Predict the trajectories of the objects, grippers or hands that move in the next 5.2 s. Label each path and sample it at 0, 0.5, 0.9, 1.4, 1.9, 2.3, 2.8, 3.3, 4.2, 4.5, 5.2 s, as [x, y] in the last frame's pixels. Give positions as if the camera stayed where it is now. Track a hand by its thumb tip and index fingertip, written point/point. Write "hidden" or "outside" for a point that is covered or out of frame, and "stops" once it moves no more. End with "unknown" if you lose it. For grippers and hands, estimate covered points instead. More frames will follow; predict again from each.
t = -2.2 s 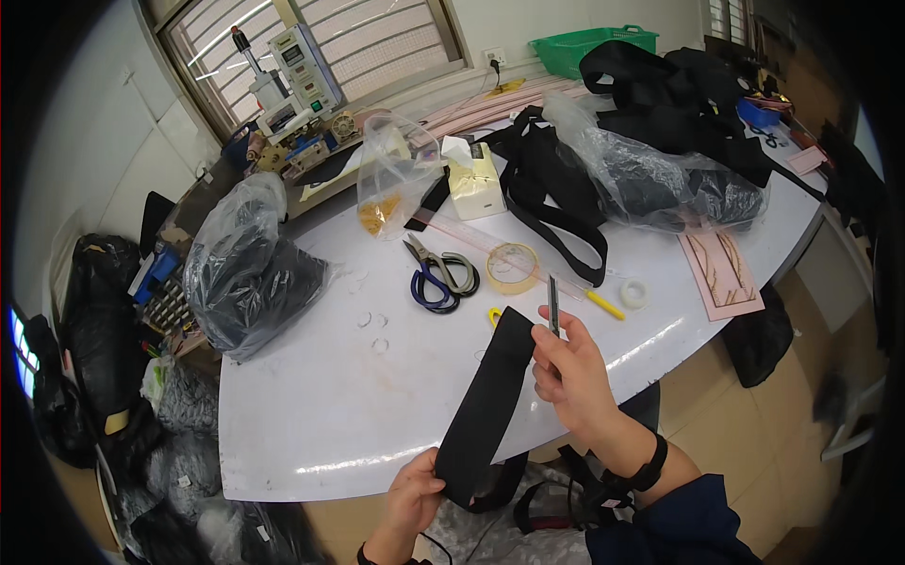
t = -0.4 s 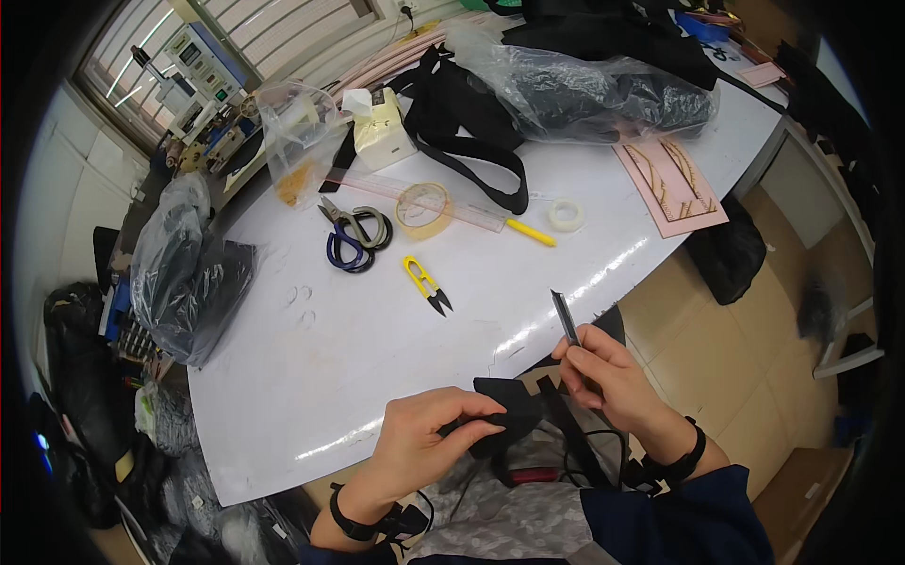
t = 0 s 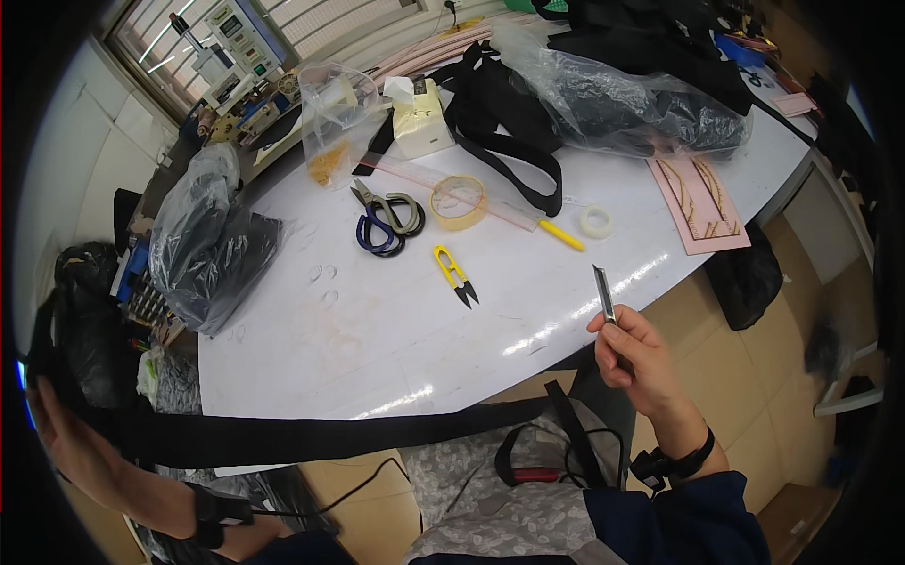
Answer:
wide black fabric strap: [344, 383] [113, 298] [333, 438] [350, 431] [351, 434] [329, 433] [335, 434] stops
slim metal craft knife: [605, 299] [591, 296] [544, 356] [490, 369] [482, 365] [482, 370] [479, 379] [479, 377] [471, 379] stops
right hand: [607, 326]/[592, 328] [596, 321]/[579, 323] [559, 373]/[536, 361] [507, 391]/[490, 361] [499, 390]/[486, 360] [498, 392]/[487, 365] [495, 397]/[481, 368] [491, 396]/[479, 366] [493, 403]/[477, 369] [494, 407]/[481, 372] [489, 401]/[475, 369]

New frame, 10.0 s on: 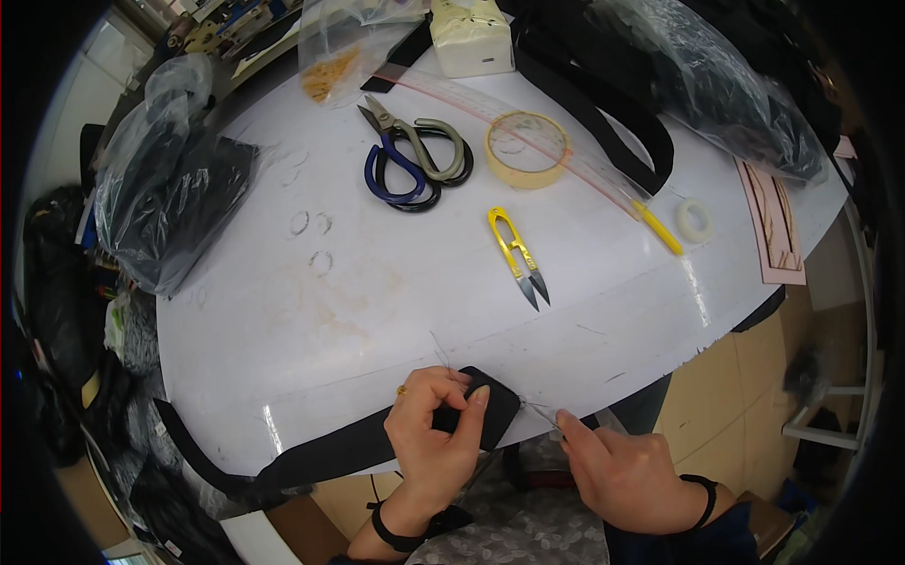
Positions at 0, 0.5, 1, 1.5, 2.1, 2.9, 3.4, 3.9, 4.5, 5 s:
wide black fabric strap: [339, 452] [344, 457] [335, 464] [337, 460] [350, 476] [368, 467] [369, 481] [379, 477] stops
slim metal craft knife: [550, 418] [526, 382] [525, 390] [525, 394] [554, 416] [506, 360] [515, 356] [511, 355] [551, 405] [551, 401]
left hand: [479, 391]/[460, 403] [468, 403]/[435, 389] [489, 416]/[464, 355] [493, 413]/[483, 375] [496, 389]/[487, 372] [504, 393]/[486, 374] [498, 392]/[490, 380] [500, 392]/[501, 384] stops
right hand: [571, 454]/[566, 416] [523, 418]/[522, 384] [521, 426]/[509, 397] [525, 429]/[516, 406] [570, 431]/[569, 404] [512, 386]/[518, 377] [513, 381]/[519, 375] [516, 379]/[522, 370] [571, 431]/[567, 389] [565, 427]/[565, 387]

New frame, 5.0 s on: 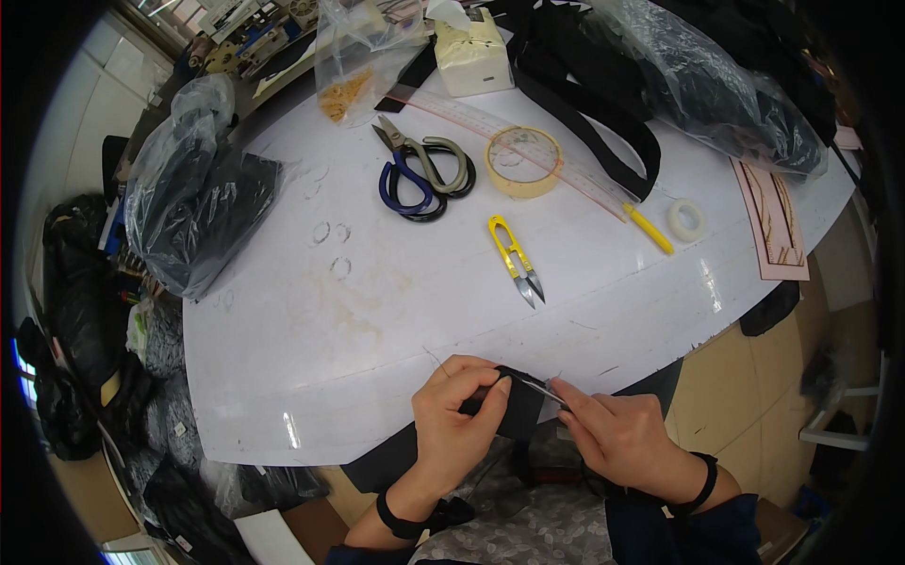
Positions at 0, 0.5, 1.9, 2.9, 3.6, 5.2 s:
wide black fabric strap: [389, 459] [389, 460] [514, 408] [536, 413] [544, 411] [504, 360]
slim metal craft knife: [549, 394] [553, 399] [569, 362] [555, 347] [551, 346] [704, 304]
left hand: [502, 383]/[502, 378] [501, 384]/[501, 377] [493, 395]/[487, 388] [503, 413]/[498, 402] [515, 420]/[498, 402] [477, 398]/[464, 386]
right hand: [563, 420]/[561, 381] [567, 422]/[564, 385] [551, 400]/[561, 389] [546, 393]/[546, 373] [545, 386]/[543, 370] [634, 347]/[639, 296]

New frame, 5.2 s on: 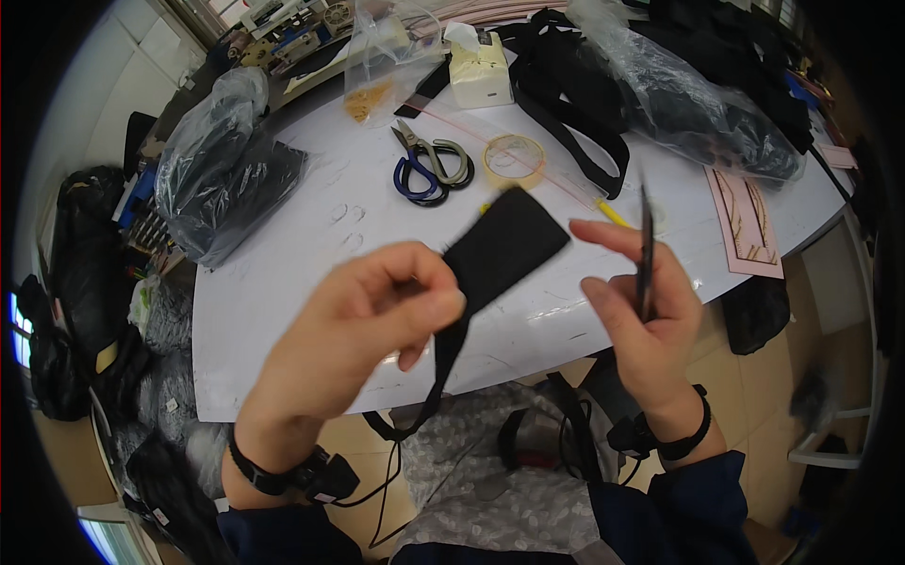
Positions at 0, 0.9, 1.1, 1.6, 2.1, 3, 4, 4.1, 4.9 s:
wide black fabric strap: [478, 275] [490, 350] [492, 336] [503, 337] [500, 351] [501, 357] [519, 361] [520, 360] [526, 371]
slim metal craft knife: [646, 254] [536, 313] [538, 327] [554, 336] [532, 320] [523, 252] [562, 355] stops
left hand: [455, 300]/[447, 299] [472, 314]/[475, 322] [480, 313]/[481, 319] [489, 324]/[485, 324] [485, 325]/[488, 339] [491, 333]/[491, 332] [512, 329]/[508, 333] stops
right hand: [589, 291]/[590, 247] [552, 337]/[531, 322] [551, 355]/[542, 336] [565, 365]/[561, 350] [527, 343]/[523, 335] [495, 290]/[506, 305] [570, 381]/[567, 376] [572, 382]/[571, 377] [578, 380]/[587, 373]

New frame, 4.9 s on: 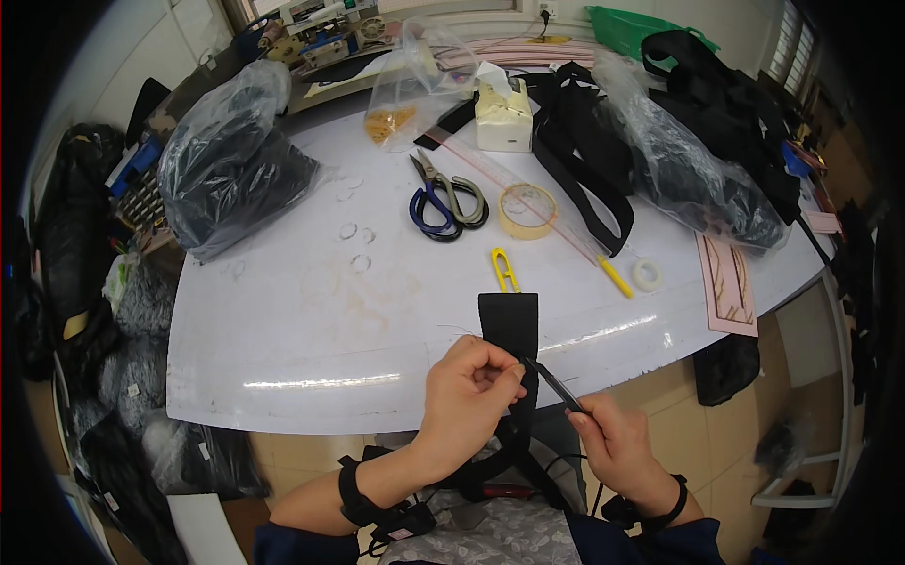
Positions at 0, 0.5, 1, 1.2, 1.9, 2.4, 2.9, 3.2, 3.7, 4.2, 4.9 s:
wide black fabric strap: [525, 405] [527, 398] [528, 398] [528, 398] [527, 401] [531, 406] [535, 392] [538, 392] [536, 412] stops
slim metal craft knife: [561, 390] [564, 389] [583, 378] [569, 390] [568, 392] [575, 343] [576, 333] [575, 335] [576, 378] [581, 401] [583, 404]
left hand: [520, 369]/[515, 371] [522, 366]/[516, 370] [524, 363]/[516, 368] [524, 362]/[517, 367] [524, 366]/[518, 370] [532, 378]/[525, 380] [529, 376]/[527, 382] [533, 378]/[530, 386] [531, 374]/[528, 378] [538, 373]/[535, 379] [541, 374]/[538, 380]
right hand: [570, 417]/[578, 411] [571, 416]/[581, 411] [587, 410]/[590, 395] [577, 419]/[580, 399] [580, 420]/[583, 401] [556, 370]/[565, 364] [550, 366]/[561, 373] [547, 368]/[558, 371] [585, 400]/[578, 394] [589, 423]/[593, 416] [592, 427]/[600, 423]

